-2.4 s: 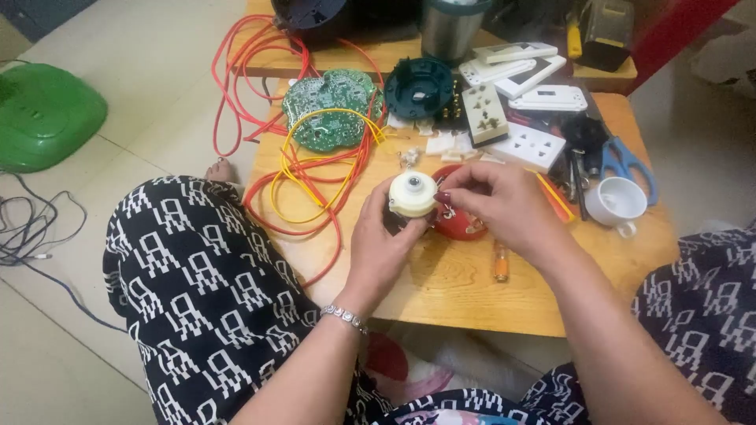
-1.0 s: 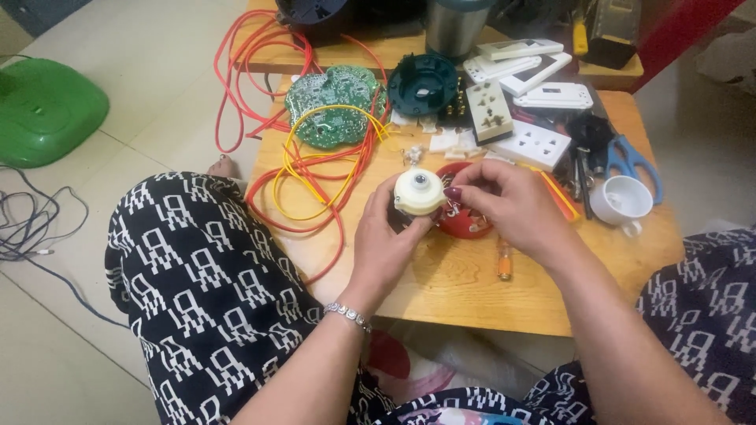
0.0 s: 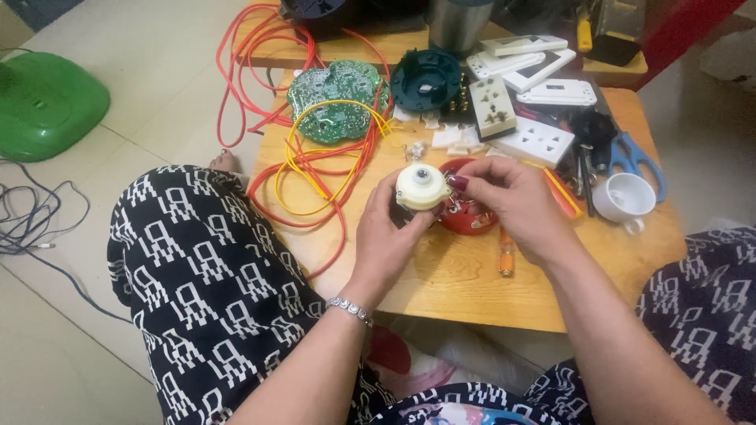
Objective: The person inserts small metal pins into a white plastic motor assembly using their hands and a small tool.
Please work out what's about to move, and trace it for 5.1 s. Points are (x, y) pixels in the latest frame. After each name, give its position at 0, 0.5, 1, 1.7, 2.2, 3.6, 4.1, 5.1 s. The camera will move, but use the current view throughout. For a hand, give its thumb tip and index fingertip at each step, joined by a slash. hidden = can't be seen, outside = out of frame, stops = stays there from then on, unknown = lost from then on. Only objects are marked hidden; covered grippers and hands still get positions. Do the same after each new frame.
right hand: (459, 183)/(458, 179) (452, 194)/(451, 185) (455, 194)/(452, 187) (455, 189)/(449, 181) (474, 175)/(469, 165) (458, 211)/(448, 206) (471, 180)/(459, 171) (453, 187)/(448, 178)

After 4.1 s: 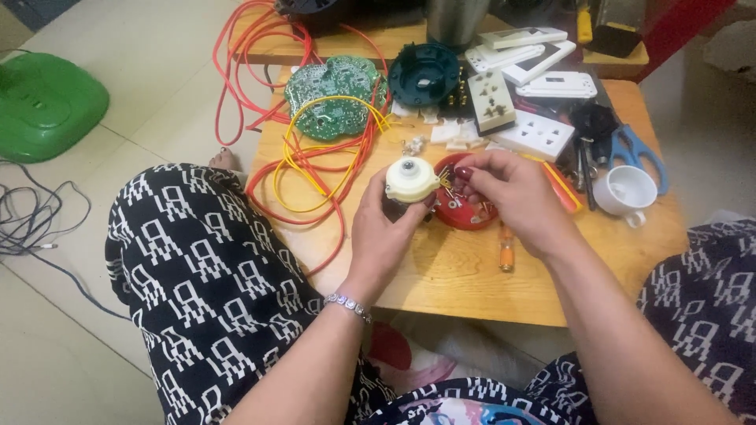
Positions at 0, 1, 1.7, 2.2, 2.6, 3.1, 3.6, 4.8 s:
right hand: (470, 175)/(458, 167) (452, 183)/(447, 174) (457, 182)/(453, 172) (463, 176)/(456, 167) (456, 184)/(450, 175) stops

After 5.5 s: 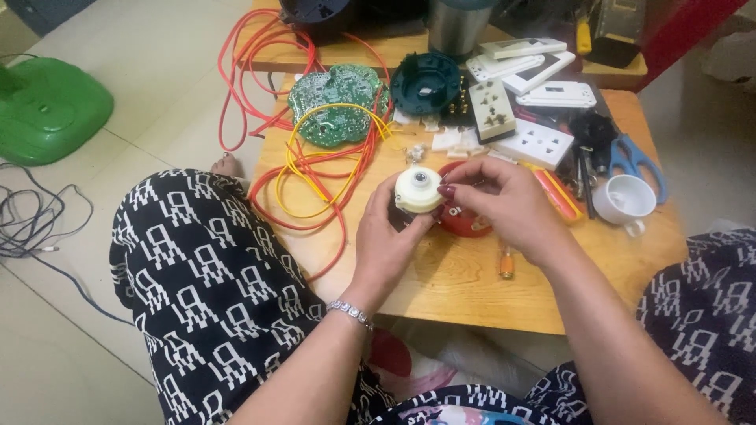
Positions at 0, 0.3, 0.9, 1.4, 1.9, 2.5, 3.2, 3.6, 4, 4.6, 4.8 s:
white plastic motor assembly: (418, 191) (419, 192) (419, 191) (420, 192) (420, 191) (423, 198) (432, 215) (435, 214) (430, 219) stops
left hand: (438, 216)/(408, 174) (439, 216)/(408, 175) (437, 218)/(409, 175) (436, 217)/(409, 175) (433, 217)/(407, 164) (437, 227)/(408, 182) (436, 239)/(429, 186) (446, 236)/(430, 184) (451, 238)/(435, 190) (448, 234)/(427, 190) (448, 234)/(425, 192)
right hand: (449, 194)/(447, 181) (458, 196)/(450, 183) (452, 192)/(449, 184) (447, 193)/(450, 187) (445, 190)/(450, 178) (454, 185)/(456, 185) (441, 186)/(444, 183) (443, 183)/(445, 174) (440, 186)/(448, 188) (419, 174)/(433, 185) (418, 178)/(434, 187)

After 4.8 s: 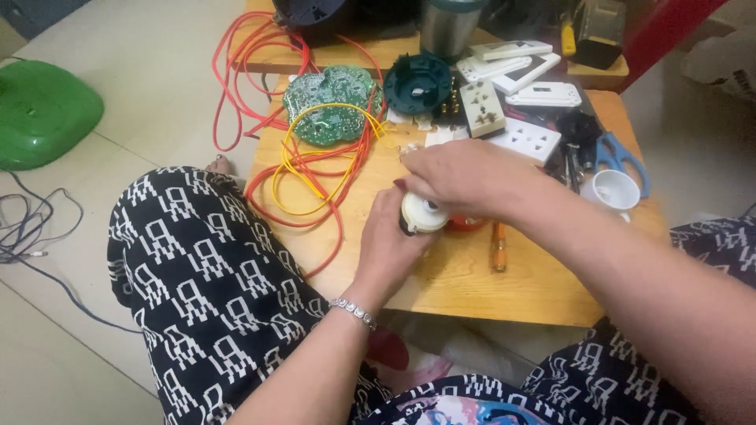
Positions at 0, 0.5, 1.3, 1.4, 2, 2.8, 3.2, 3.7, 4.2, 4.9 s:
white plastic motor assembly: (421, 215) (418, 215) (420, 215) (420, 217) (420, 214) (425, 210) (428, 210) (425, 206) (418, 193) (421, 199)
right hand: (411, 174)/(426, 184) (421, 176)/(432, 188) (412, 171)/(437, 188) (410, 177)/(441, 189) (411, 169)/(431, 181) (421, 153)/(436, 168) (480, 235)/(475, 216) (425, 262)/(448, 242) (422, 240)/(442, 217) (453, 205)/(458, 214)

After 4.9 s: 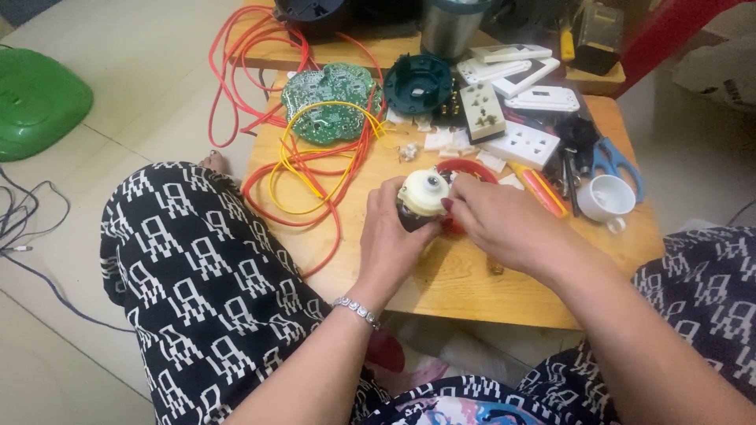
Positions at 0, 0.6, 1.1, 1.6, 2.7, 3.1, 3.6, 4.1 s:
right hand: (455, 203)/(459, 212) (456, 204)/(453, 210) (447, 201)/(455, 211) (459, 201)/(459, 204) (438, 207)/(449, 200) (447, 206)/(446, 199) (443, 207)/(445, 200) (437, 206)/(444, 204)

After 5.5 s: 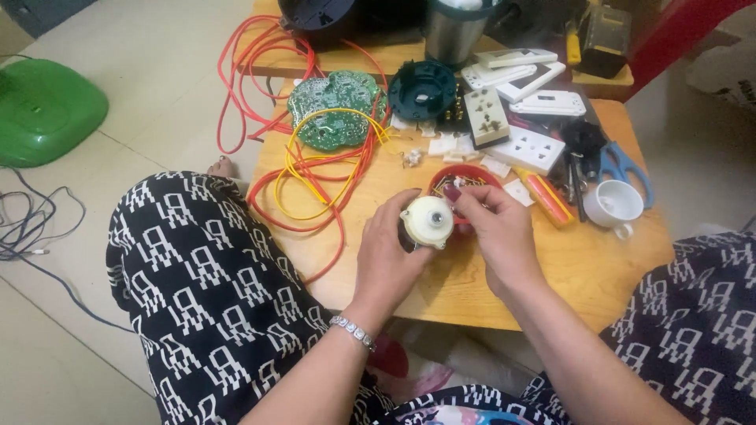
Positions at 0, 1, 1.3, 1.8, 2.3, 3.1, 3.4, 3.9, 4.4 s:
white plastic motor assembly: (426, 223) (430, 211) (435, 211) (422, 221) (413, 202) (409, 197) stops
small orange screwdriver: hidden hidden hidden hidden (503, 253) (427, 234) (430, 231) stops
left hand: (437, 245)/(416, 192) (462, 250)/(421, 191) (416, 189)/(417, 198) (410, 199)/(412, 199) (409, 192)/(408, 180) (413, 199)/(407, 182) stops
right hand: (446, 194)/(451, 196) (456, 215)/(449, 207) (460, 208)/(453, 201) (442, 217)/(433, 201) (499, 255)/(513, 236) (444, 269)/(434, 246) (446, 265)/(437, 246) (442, 261)/(433, 242) (450, 258)/(439, 244)

